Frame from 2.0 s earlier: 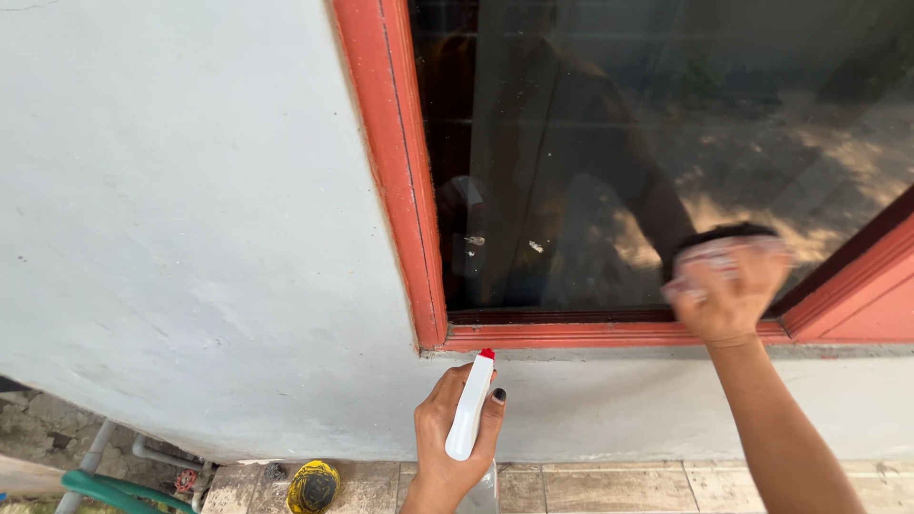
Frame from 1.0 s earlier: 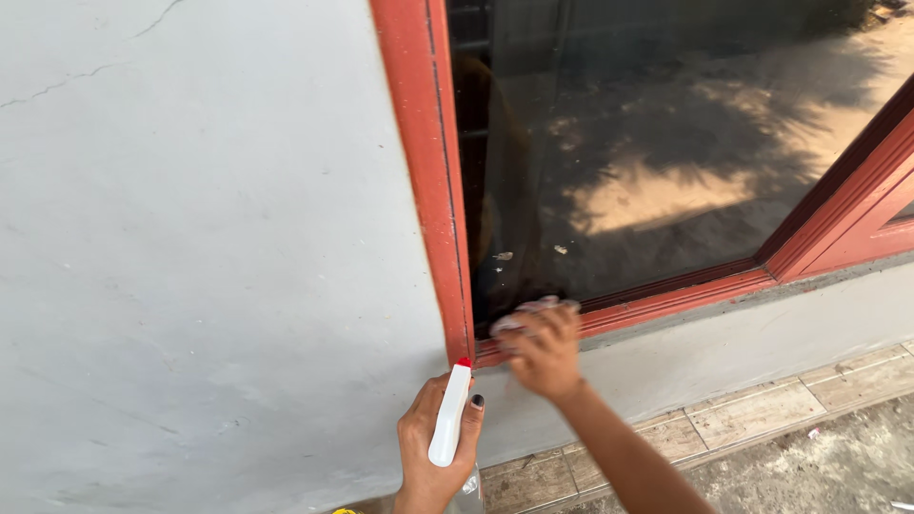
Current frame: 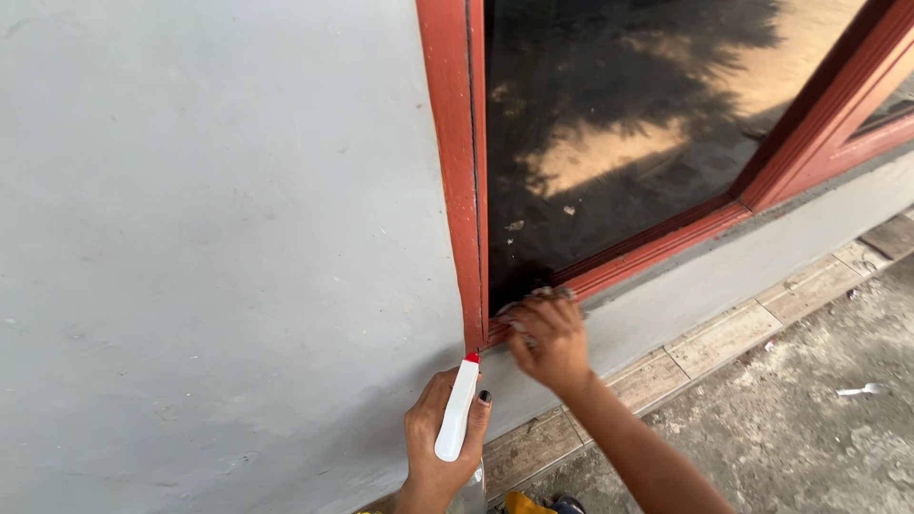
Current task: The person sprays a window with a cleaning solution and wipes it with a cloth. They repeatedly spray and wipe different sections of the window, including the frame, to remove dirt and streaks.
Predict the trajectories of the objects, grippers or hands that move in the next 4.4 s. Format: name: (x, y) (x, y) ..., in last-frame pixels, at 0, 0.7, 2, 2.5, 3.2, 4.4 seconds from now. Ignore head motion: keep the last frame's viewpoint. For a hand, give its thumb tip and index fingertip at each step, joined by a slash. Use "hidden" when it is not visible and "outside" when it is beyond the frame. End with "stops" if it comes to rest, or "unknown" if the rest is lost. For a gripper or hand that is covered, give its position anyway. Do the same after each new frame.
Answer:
clear spray bottle with white head and red nozzle: (454, 430) (458, 432) (679, 310) (652, 332) (654, 342) (614, 365)
red and grey striped cloth: (534, 304) (551, 293) (734, 216) (752, 203) (704, 230) (692, 232)
left hand: (484, 392)/(473, 374) (490, 397)/(481, 379) (704, 287)/(689, 274) (674, 305)/(656, 291) (676, 310)/(659, 295) (633, 333)/(617, 318)
right hand: (524, 323)/(519, 310) (542, 322)/(530, 304) (730, 234)/(727, 223) (746, 214)/(747, 206) (699, 267)/(692, 258) (688, 269)/(674, 256)

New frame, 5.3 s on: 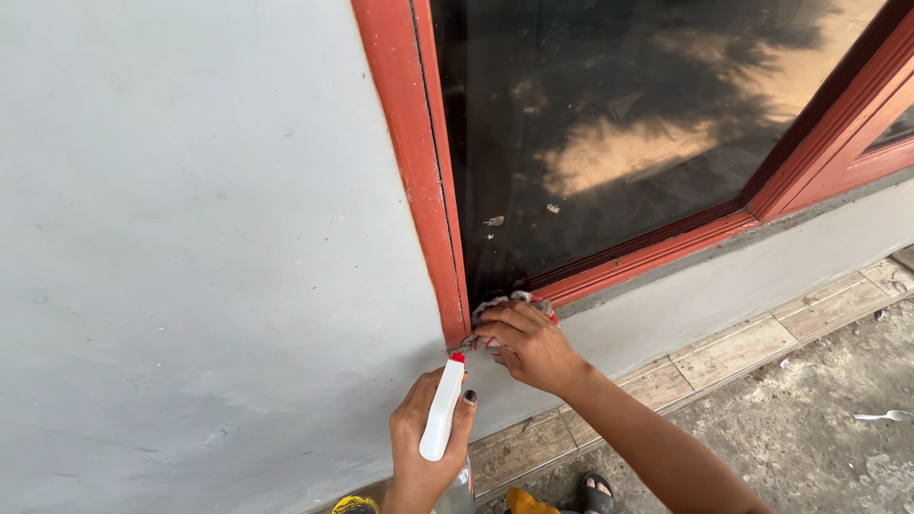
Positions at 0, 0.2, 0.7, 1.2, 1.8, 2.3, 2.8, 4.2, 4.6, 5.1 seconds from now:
clear spray bottle with white head and red nozzle: (440, 431) (439, 428) (505, 391) (531, 373) (604, 344) (666, 321) (692, 299) (685, 279) (690, 278) (693, 286)
red and grey striped cloth: (504, 311) (521, 306) (549, 295) (670, 249) (622, 265) (784, 206) (766, 219) (770, 184) (853, 144) (787, 272)
left hand: (470, 392)/(459, 374) (471, 391)/(460, 373) (531, 358)/(519, 339) (556, 341)/(543, 327) (630, 314)/(617, 298) (692, 300)/(676, 282) (719, 284)/(698, 269) (709, 277)/(691, 258) (714, 269)/(695, 248) (720, 272)/(704, 242)
right hand: (503, 350)/(482, 330) (530, 329)/(512, 309) (548, 329)/(538, 303) (670, 262)/(662, 243) (631, 293)/(618, 271) (774, 218)/(776, 208) (766, 235)/(761, 225) (759, 193)/(794, 162) (854, 142)/(889, 118) (811, 260)/(788, 246)

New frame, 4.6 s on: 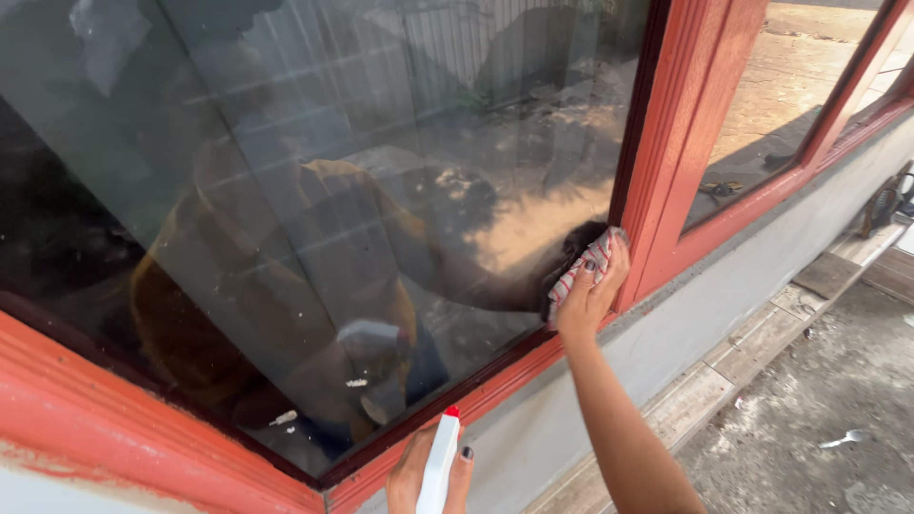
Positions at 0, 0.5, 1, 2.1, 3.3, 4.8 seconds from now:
clear spray bottle with white head and red nozzle: (440, 467) (431, 487) outside outside outside outside
red and grey striped cloth: (584, 273) (556, 424) (539, 467) (562, 482) (574, 434) (541, 480)
left hand: (463, 450)/(449, 423) (460, 461)/(441, 424) (483, 484)/(463, 447) (507, 473)/(488, 440) (484, 480)/(455, 446) (517, 493)/(478, 444)
right hand: (582, 271)/(605, 243) (576, 405)/(552, 393) (564, 437)/(550, 407) (642, 411)/(600, 387) (604, 420)/(595, 413) (554, 459)/(545, 437)

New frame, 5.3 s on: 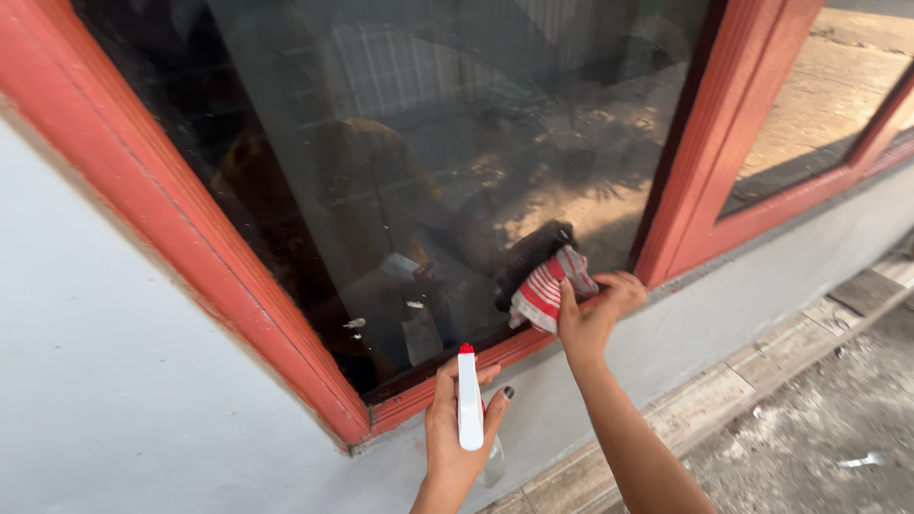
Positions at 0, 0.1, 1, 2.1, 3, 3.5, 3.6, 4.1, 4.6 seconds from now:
clear spray bottle with white head and red nozzle: (471, 421) (466, 423) (473, 379) (419, 406) (433, 395) (444, 368) (449, 363) (451, 355) (436, 349)
red and grey striped cloth: (550, 288) (546, 294) (567, 287) (482, 284) (598, 234) (543, 192) (560, 210) (638, 57) (644, 71)
left hand: (507, 395)/(472, 359) (502, 396)/(468, 359) (499, 330)/(487, 321) (452, 374)/(435, 353) (467, 376)/(451, 351) (473, 353)/(458, 332) (478, 349)/(463, 329) (477, 350)/(463, 333) (461, 357)/(457, 339)
right hand: (573, 286)/(592, 283) (563, 291)/(567, 291) (566, 289)/(603, 257) (465, 303)/(477, 283) (602, 235)/(623, 214) (539, 199)/(553, 164) (547, 229)/(557, 197) (634, 61)/(670, 3) (626, 85)/(648, 34)

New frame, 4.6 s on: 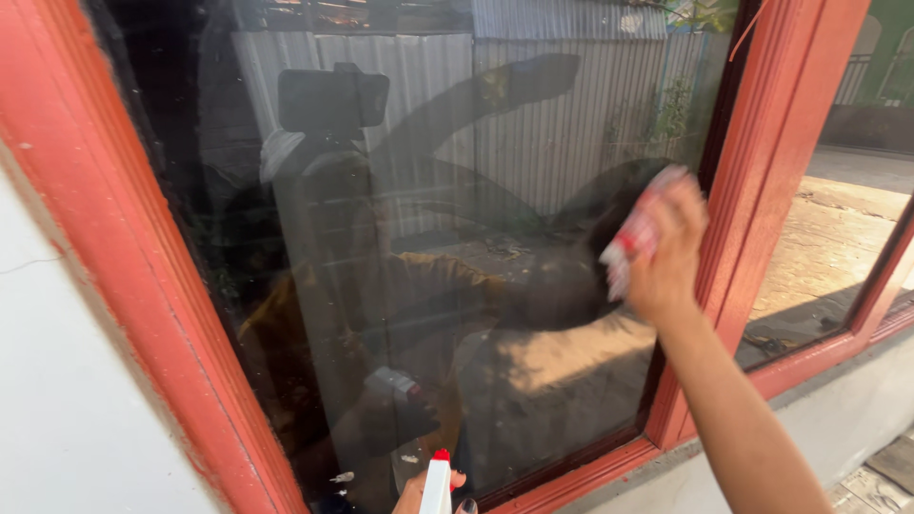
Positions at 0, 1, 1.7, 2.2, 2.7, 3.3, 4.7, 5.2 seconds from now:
clear spray bottle with white head and red nozzle: (437, 488) (453, 389) (384, 148) (414, 138) (409, 80) (287, 55) (10, 237) outside
red and grey striped cloth: (643, 228) (681, 63) outside (578, 77) outside outside outside outside
left hand: (464, 500)/(460, 478) (493, 335)/(486, 312) outside outside outside outside outside outside
right hand: (628, 238)/(644, 200) (687, 57)/outside outside (570, 103)/(584, 20) outside outside outside outside

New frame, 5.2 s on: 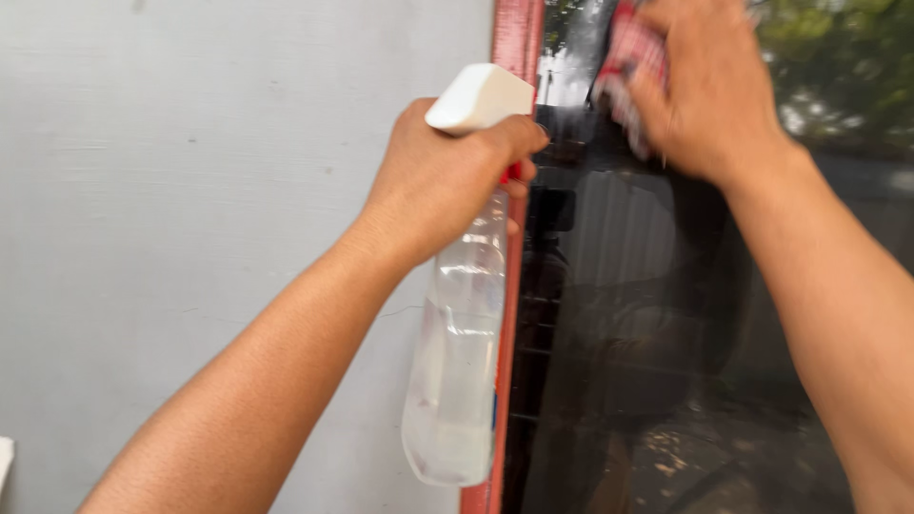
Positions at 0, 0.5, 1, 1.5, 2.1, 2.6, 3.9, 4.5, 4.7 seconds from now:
clear spray bottle with white head and red nozzle: (467, 283) (443, 294) (479, 360) (450, 452) outside outside outside outside outside
red and grey striped cloth: (636, 69) (556, 82) (576, 136) (541, 201) (511, 345) (474, 494) (550, 279) (569, 309) (584, 227)
left hand: (533, 133)/(531, 151) (506, 156)/(493, 193) (549, 221)/(536, 238) (509, 314)/(493, 313) (528, 449)/(499, 427) outside outside outside outside
right hand: (634, 73)/(648, 17) (555, 102)/(565, 48) (560, 203)/(572, 151) (507, 238)/(517, 179) (478, 410)/(479, 358) outside (536, 334)/(540, 289) (559, 351)/(557, 315) (579, 261)/(589, 225)

